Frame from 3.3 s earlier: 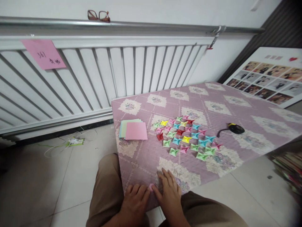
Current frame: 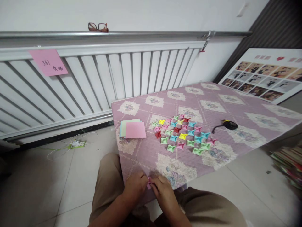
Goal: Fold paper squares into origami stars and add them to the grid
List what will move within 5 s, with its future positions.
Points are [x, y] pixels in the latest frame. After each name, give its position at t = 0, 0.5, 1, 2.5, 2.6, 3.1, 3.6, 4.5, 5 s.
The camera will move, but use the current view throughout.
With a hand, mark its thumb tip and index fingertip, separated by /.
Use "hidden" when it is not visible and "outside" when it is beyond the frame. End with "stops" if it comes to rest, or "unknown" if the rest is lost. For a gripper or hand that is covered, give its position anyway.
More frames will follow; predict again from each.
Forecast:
pink origami star: [150, 182] [149, 182] [149, 180] [148, 182] [147, 181] [147, 179] [147, 180] [148, 178] [174, 171]
left hand: [147, 180]/[147, 184] [146, 179]/[145, 186] [144, 177]/[144, 184] [145, 178]/[146, 183] [144, 177]/[145, 182] [137, 176]/[139, 179] [139, 179]/[142, 177] [142, 180]/[146, 181] [165, 171]/[169, 173]
right hand: [151, 183]/[149, 183] [155, 181]/[153, 186] [156, 180]/[155, 185] [154, 181]/[152, 186] [154, 181]/[152, 186] [156, 181]/[155, 185] [156, 181]/[155, 185] [154, 178]/[150, 175] [197, 164]/[194, 162]

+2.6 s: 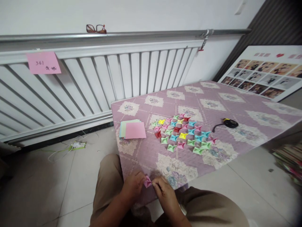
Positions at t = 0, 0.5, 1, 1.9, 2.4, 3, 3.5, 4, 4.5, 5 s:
pink origami star: [148, 182] [148, 179] [148, 180] [149, 178] [174, 171] [191, 156] [192, 157] [191, 157] [193, 156] [190, 156]
left hand: [144, 178]/[146, 183] [137, 176]/[140, 180] [139, 179]/[143, 178] [143, 181]/[146, 182] [165, 171]/[169, 173] [184, 157]/[185, 157] [182, 163]/[184, 158] [184, 160]/[184, 160] stops
right hand: [155, 182]/[152, 187] [156, 181]/[156, 185] [156, 182]/[155, 186] [154, 179]/[151, 175] [197, 164]/[194, 162] [203, 166]/[199, 163] [203, 167]/[199, 164] [202, 167]/[199, 164] [200, 156]/[197, 153] [194, 153]/[190, 154]

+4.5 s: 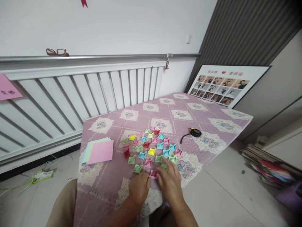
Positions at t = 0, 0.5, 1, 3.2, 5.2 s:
right hand: [160, 173]/[157, 170] [155, 170]/[152, 172] [153, 170]/[150, 171] unknown

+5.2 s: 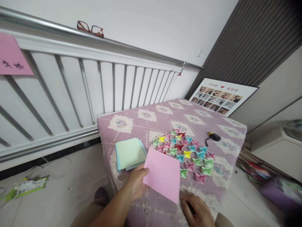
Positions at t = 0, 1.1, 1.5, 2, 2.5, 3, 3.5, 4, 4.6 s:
pink paper square: hidden [169, 198] [165, 201] [164, 198] [162, 196] stops
right hand: [182, 202]/[182, 201] [182, 213]/[178, 205] [179, 216]/[176, 212] [178, 218]/[174, 215] [177, 203]/[181, 190] [177, 203]/[179, 191] [176, 204]/[174, 200] stops

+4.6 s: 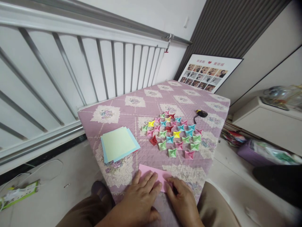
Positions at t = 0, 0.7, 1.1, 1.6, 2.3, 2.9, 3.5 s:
right hand: [168, 183]/[165, 180] [167, 183]/[165, 179] [167, 183]/[165, 179] [165, 195]/[158, 184] [156, 199]/[152, 184] [169, 206]/[164, 193] [162, 206]/[155, 187]

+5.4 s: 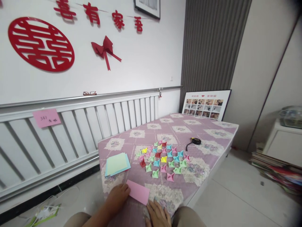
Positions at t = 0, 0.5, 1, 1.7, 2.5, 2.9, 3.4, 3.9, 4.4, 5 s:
pink paper square: [138, 192] [139, 201] [140, 208] [136, 214] [136, 208] stops
left hand: [126, 194]/[129, 193] [130, 218]/[132, 216] outside/[137, 225] [132, 223]/[135, 221] [128, 218]/[129, 223] [129, 211]/[129, 218] [130, 209]/[127, 218] stops

